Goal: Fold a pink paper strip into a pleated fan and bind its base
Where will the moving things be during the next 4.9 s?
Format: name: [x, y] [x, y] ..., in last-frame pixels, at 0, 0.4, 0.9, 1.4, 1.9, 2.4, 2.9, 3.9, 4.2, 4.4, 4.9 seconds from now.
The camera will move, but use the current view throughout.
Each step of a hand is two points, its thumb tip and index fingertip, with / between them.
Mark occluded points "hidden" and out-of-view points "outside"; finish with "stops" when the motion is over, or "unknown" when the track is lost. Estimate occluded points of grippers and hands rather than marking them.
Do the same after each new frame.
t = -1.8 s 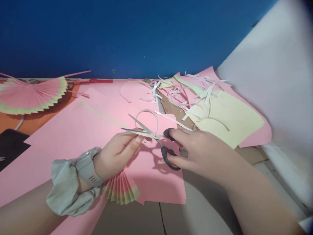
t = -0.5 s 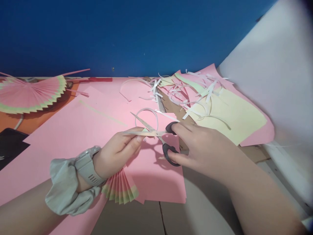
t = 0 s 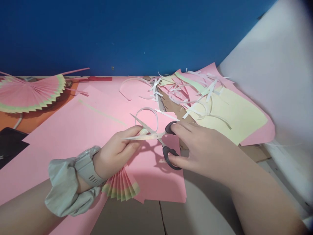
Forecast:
black-handled scissors: [157, 136] [158, 136] [157, 135] [157, 135] [157, 135] [156, 134] [156, 134] [177, 117] [187, 107] [186, 108] [184, 110]
small pink pleated paper fan with yellow-green edges: [125, 161] [125, 161] [122, 163] [122, 163] [123, 162] [122, 162] [122, 162] [121, 163] [120, 164] [118, 162] [116, 156]
left hand: [138, 139]/[143, 145] [137, 140]/[142, 145] [141, 138]/[144, 144] [141, 137]/[143, 144] [142, 133]/[136, 150] [141, 131]/[133, 150] [141, 130]/[134, 147] [141, 128]/[151, 131] [141, 129]/[148, 136] [139, 126]/[143, 140] [130, 119]/[132, 133]
right hand: [171, 150]/[177, 142] [172, 149]/[178, 142] [172, 149]/[177, 141] [172, 149]/[176, 141] [173, 148]/[181, 146] [170, 147]/[180, 145] [170, 146]/[180, 146] [179, 128]/[186, 133] [193, 114]/[196, 108] [195, 116]/[195, 110] [162, 132]/[155, 125]

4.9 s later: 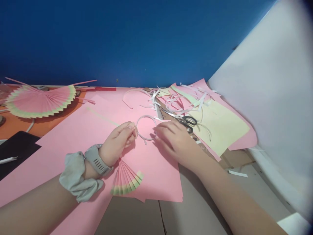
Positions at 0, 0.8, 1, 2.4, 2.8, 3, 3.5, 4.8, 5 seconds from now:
small pink pleated paper fan with yellow-green edges: [121, 157] [129, 168] [132, 166] [127, 169] stops
thin white tape roll: [146, 128] [154, 141] [152, 144] [157, 167] [157, 167] [157, 167] [157, 169] [155, 166] [155, 165]
left hand: [134, 125]/[136, 137] [147, 147]/[155, 139] [146, 147]/[151, 144] [152, 145]/[148, 157] [151, 145]/[147, 157] [152, 145]/[148, 157] [151, 147]/[152, 153] [150, 145]/[152, 146] [150, 145]/[151, 147]
right hand: [161, 137]/[155, 130] [162, 141]/[156, 141] [162, 142]/[157, 141] [165, 137]/[160, 135] [165, 134]/[164, 138] [164, 135]/[162, 131] [162, 144]/[156, 142] [167, 133]/[165, 137] [167, 130]/[168, 134]

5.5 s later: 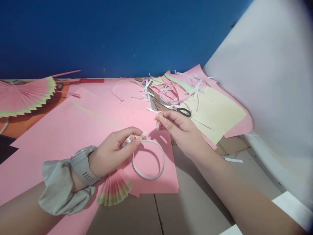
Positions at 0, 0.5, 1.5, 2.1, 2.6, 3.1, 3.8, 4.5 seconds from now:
right hand: [161, 118]/[157, 123] [168, 114]/[169, 130] [160, 124]/[152, 112] [153, 134]/[146, 134] [152, 133]/[146, 134] [152, 134]/[145, 136] [152, 134]/[146, 135] [153, 132]/[148, 134]

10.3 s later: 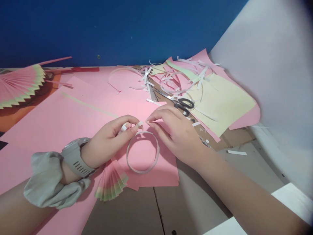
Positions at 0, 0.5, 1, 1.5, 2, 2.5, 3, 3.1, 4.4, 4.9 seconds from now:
small pink pleated paper fan with yellow-green edges: [113, 157] [114, 158] [114, 158] [115, 157] [114, 159] [113, 159] [108, 150] [110, 144] [135, 147] [136, 138]
thin white tape roll: [143, 152] [143, 154] [143, 154] [143, 153] [142, 155] [141, 156] [137, 145] [140, 139] [140, 127] [140, 127]
left hand: [139, 126]/[142, 129] [140, 128]/[146, 128] [141, 128]/[146, 129] [140, 129]/[142, 132] [140, 128]/[142, 132] [139, 127]/[141, 130] [129, 114]/[132, 112] [125, 112]/[128, 106] [132, 116]/[145, 118] [141, 127]/[148, 141]
right hand: [153, 122]/[149, 124] [150, 126]/[144, 126] [150, 127]/[144, 127] [154, 124]/[148, 123] [153, 117]/[153, 123] [167, 106]/[167, 113] [145, 127]/[147, 133] [148, 121]/[150, 128] [142, 148]/[131, 150] [152, 139]/[138, 130]

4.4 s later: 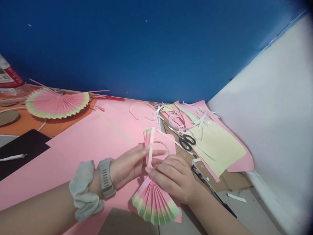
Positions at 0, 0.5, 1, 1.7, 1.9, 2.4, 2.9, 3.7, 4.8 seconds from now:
small pink pleated paper fan with yellow-green edges: [151, 170] [152, 163] [153, 167] [153, 157] [154, 158] [152, 158] stops
left hand: [152, 144]/[161, 147] [158, 155]/[161, 167] [162, 163]/[165, 171] [158, 156]/[159, 163] [158, 159]/[155, 164] [153, 162]/[148, 168] [154, 160]/[148, 167] [155, 158]/[147, 166] [154, 155]/[156, 161]
right hand: [155, 172]/[148, 172] [164, 167]/[155, 156] [159, 162]/[151, 155] [161, 159]/[152, 151] [161, 158]/[154, 151] [160, 158]/[152, 153] [160, 159]/[152, 153] [161, 159]/[152, 153] [187, 133]/[181, 131]

